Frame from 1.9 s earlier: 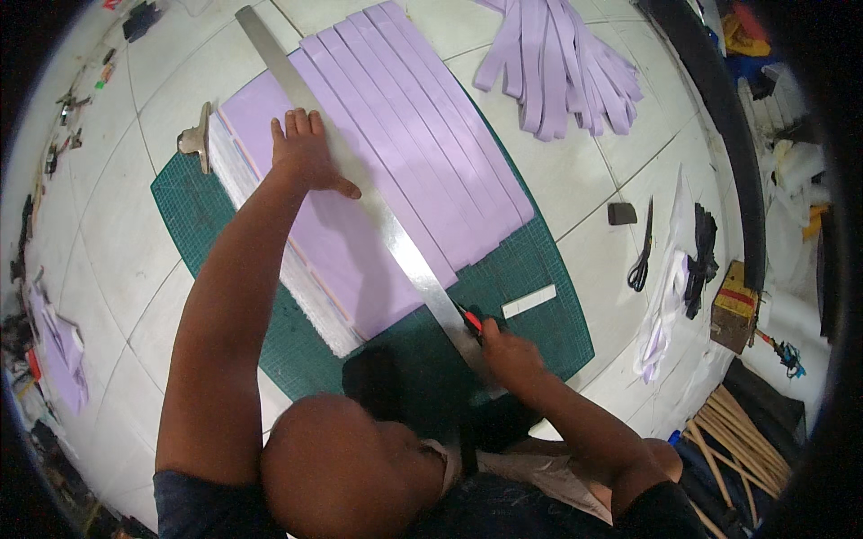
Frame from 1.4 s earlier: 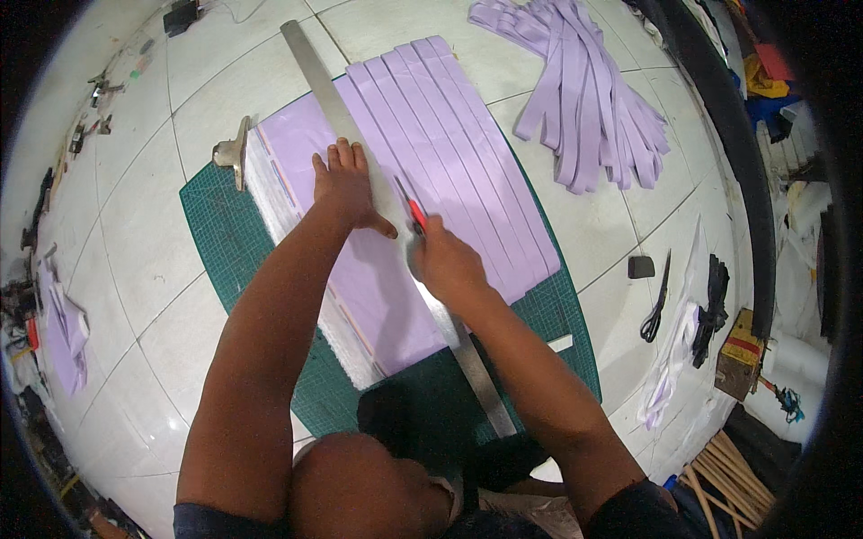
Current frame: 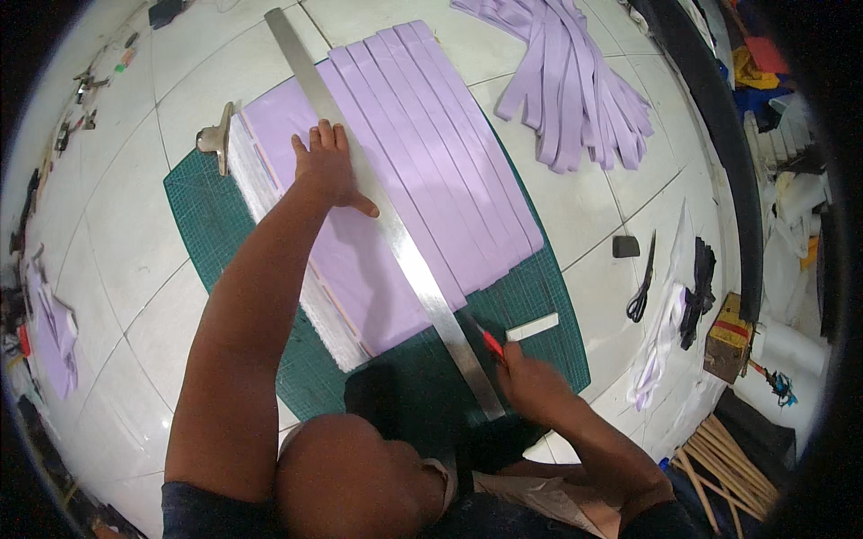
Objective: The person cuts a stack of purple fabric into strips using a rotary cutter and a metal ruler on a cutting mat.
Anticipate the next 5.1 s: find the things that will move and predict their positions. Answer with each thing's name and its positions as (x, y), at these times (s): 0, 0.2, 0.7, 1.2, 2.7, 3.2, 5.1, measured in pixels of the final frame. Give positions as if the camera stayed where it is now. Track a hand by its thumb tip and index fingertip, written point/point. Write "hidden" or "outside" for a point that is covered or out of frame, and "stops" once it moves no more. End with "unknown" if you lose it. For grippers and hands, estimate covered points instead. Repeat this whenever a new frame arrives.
red utility knife: (492, 344) (441, 231) (379, 174) (440, 276) (333, 80) (338, 101) (404, 202)
long metal ruler: (390, 222) (391, 220) (384, 222) (393, 224) (367, 178) stops
left hand: (366, 218)/(333, 128) (371, 217)/(336, 126) (370, 217)/(335, 127) (366, 215)/(336, 123) (341, 161)/(312, 86) stops
right hand: (497, 362)/(507, 353) (445, 259)/(459, 254) (387, 202)/(396, 192) (450, 304)/(457, 293) (342, 107)/(352, 96) (350, 120)/(357, 118) (413, 224)/(420, 211)

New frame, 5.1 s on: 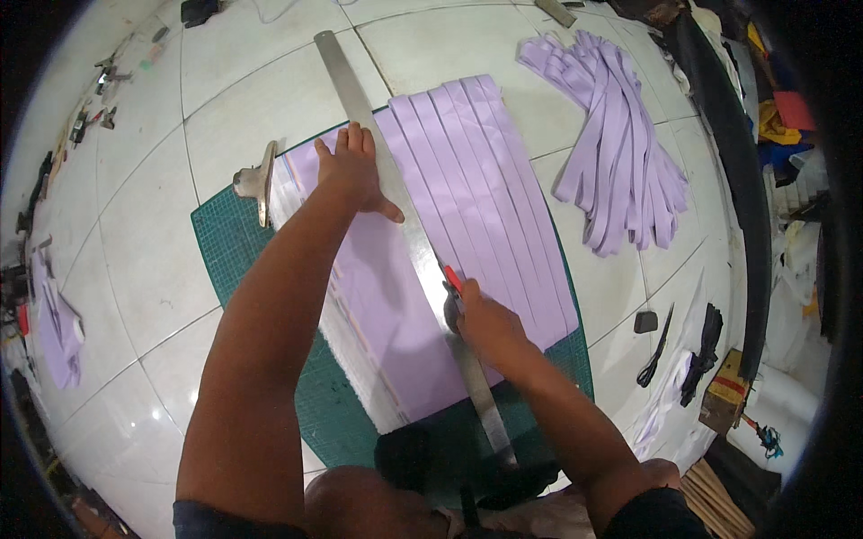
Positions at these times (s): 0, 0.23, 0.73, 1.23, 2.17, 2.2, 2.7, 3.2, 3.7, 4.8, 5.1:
red utility knife: (453, 279) (456, 249) (382, 135) (398, 160) (456, 212) (444, 195) (386, 139) (425, 235) (507, 425) (520, 444) (520, 443)
long metal ruler: (419, 247) (410, 244) (414, 240) (415, 243) (421, 252) (422, 253) (419, 256) (416, 260) (428, 281) (421, 284) (424, 299)
right hand: (461, 304)/(467, 289) (460, 272)/(469, 262) (384, 165)/(398, 156) (408, 195)/(416, 180) (456, 242)/(470, 235) (445, 230)/(460, 221) (388, 169)/(403, 159) (438, 269)/(447, 252) (512, 448)/(522, 440) (510, 467)/(520, 461) (512, 461)/(521, 459)

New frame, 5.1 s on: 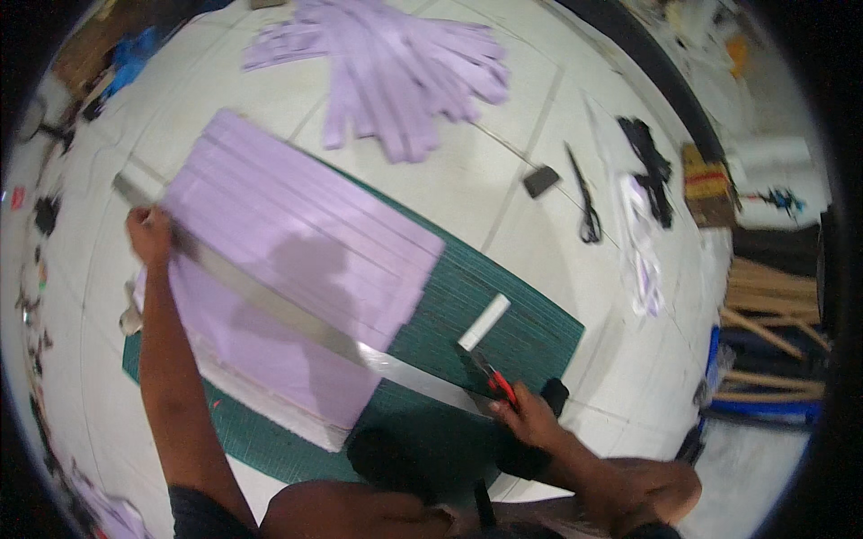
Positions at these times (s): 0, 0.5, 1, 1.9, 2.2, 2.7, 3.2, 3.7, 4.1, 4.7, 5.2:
red utility knife: (500, 385) (638, 268) (563, 214) (557, 196) (565, 198) (568, 201) (567, 195) (528, 239) (519, 268) (438, 367) (436, 371)
long metal ruler: (291, 317) (318, 320) (318, 320) (318, 320) (318, 320) (318, 320) (318, 320) (318, 320) (318, 320) (298, 303) (291, 306)
left hand: (165, 204)/(152, 207) (260, 372)/(259, 375) (385, 481)/(377, 483) (390, 503)/(378, 488) (405, 503)/(391, 489) (388, 483)/(374, 480) (399, 499)/(389, 494) outside (245, 375)/(232, 351) (219, 279)/(199, 265) (213, 278)/(195, 264)
right hand: (500, 409)/(514, 399) (640, 290)/(646, 274) (565, 220)/(560, 224) (558, 199)/(553, 206) (569, 196)/(563, 208) (564, 216)/(564, 196) (564, 215)/(562, 194) (536, 251)/(528, 225) (526, 289)/(515, 262) (430, 394)/(442, 356) (429, 395)/(439, 368)

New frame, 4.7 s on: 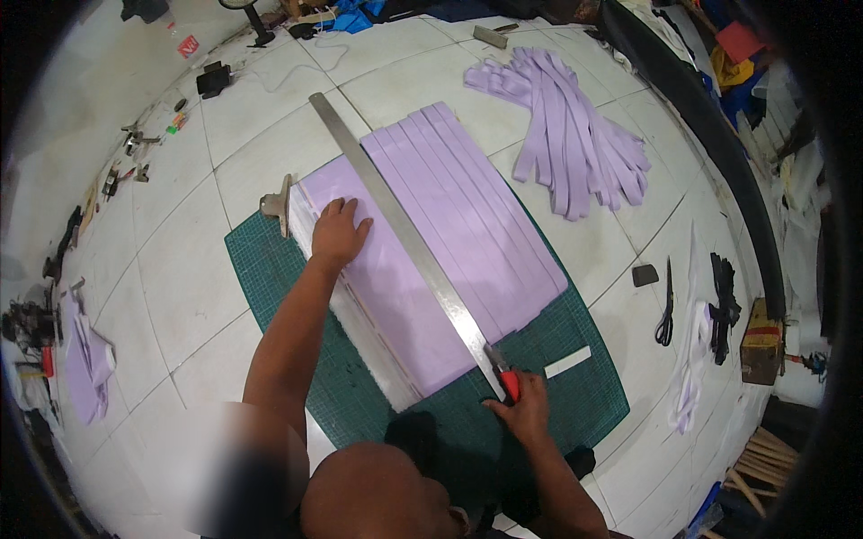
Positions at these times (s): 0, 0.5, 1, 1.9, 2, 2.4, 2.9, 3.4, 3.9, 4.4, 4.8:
red utility knife: (507, 381) (502, 385) (497, 387) (517, 379) (572, 365) (595, 357) (554, 336) (549, 332) (550, 333) (536, 229) (424, 123)
long metal ruler: (431, 272) (422, 273) (417, 271) (419, 287) (418, 294) (413, 294) (414, 293) (413, 294) (415, 293) (408, 267) (399, 244)
small white measuring strip: (568, 361) (568, 361) (568, 361) (568, 361) (568, 361) (565, 361) (510, 346) (505, 345) (507, 346) (480, 243) (383, 147)
left hand: (367, 220)/(353, 200) (365, 215)/(351, 197) (372, 219)/(357, 190) (378, 232)/(352, 195) (383, 239)/(355, 193) (380, 248)/(356, 189) (380, 249)/(360, 188) (380, 249)/(360, 188) (384, 247)/(360, 193) (389, 210)/(364, 193) (394, 216)/(366, 191)
right hand: (488, 402)/(514, 374) (485, 404)/(505, 384) (482, 404)/(501, 382) (503, 391)/(520, 375) (546, 367)/(563, 362) (572, 358)/(584, 356) (528, 338)/(537, 332) (522, 335)/(531, 328) (522, 336)/(532, 329) (507, 234)/(512, 237) (405, 135)/(412, 139)

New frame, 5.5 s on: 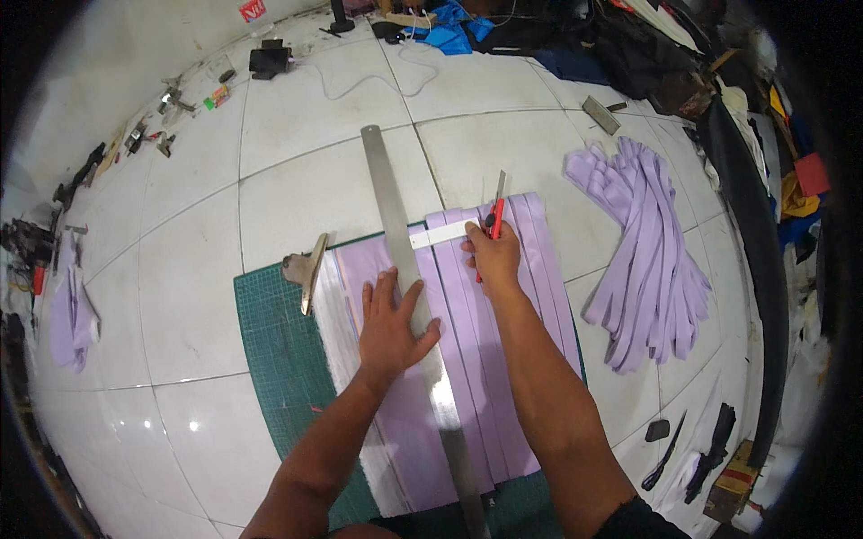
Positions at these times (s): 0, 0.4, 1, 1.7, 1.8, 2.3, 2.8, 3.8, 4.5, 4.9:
red utility knife: (496, 217) (494, 217) (597, 392) (548, 476) (548, 476) (545, 472) (579, 490) (449, 371) (468, 446) (489, 516)
long metal ruler: (426, 340) (424, 339) (434, 376) (433, 400) (433, 400) (430, 399) (437, 405) (436, 403) (445, 416) (445, 420)
small white measuring strip: (444, 233) (442, 233) (536, 405) (509, 485) (510, 486) (508, 485) (543, 495) (561, 511) stops
left hand: (435, 325)/(418, 284) (434, 324)/(417, 284) (433, 317)/(415, 277) (427, 303)/(407, 267) (426, 301)/(407, 266) (424, 300)/(405, 264) (425, 301)/(399, 258) (431, 417)/(419, 334) stops
right hand: (468, 225)/(477, 229) (466, 225)/(474, 228) (567, 389)/(569, 384) (531, 475)/(533, 466) (529, 474)/(533, 465) (526, 472)/(532, 462) (563, 487)/(569, 480) (448, 401)/(459, 389) (468, 469)/(478, 456) (493, 537)/(503, 530)

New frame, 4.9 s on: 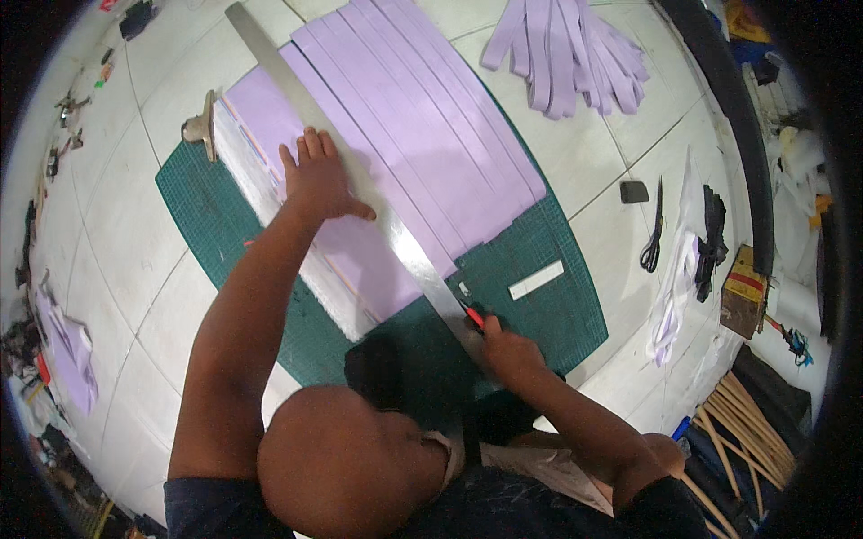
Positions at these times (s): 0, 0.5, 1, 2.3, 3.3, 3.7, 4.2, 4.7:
red utility knife: (473, 317) (368, 158) (353, 151) (357, 158) (512, 282) (475, 248) (344, 98) (291, 68)
long metal ruler: (378, 212) (364, 193) (362, 204) (362, 199) (368, 201) (357, 185) (345, 159) (335, 149)
left hand: (365, 218)/(319, 132) (365, 219)/(321, 136) (364, 212)/(320, 133) (362, 215)/(320, 135) (358, 207)/(316, 131) (303, 135)/(271, 70) (311, 143)/(273, 72) (317, 147)/(277, 76)
right hand: (487, 342)/(496, 332) (376, 191)/(388, 178) (369, 184)/(376, 172) (368, 191)/(378, 174) (508, 306)/(520, 298) (470, 275)/(482, 266) (351, 123)/(363, 113) (297, 86)/(308, 80)

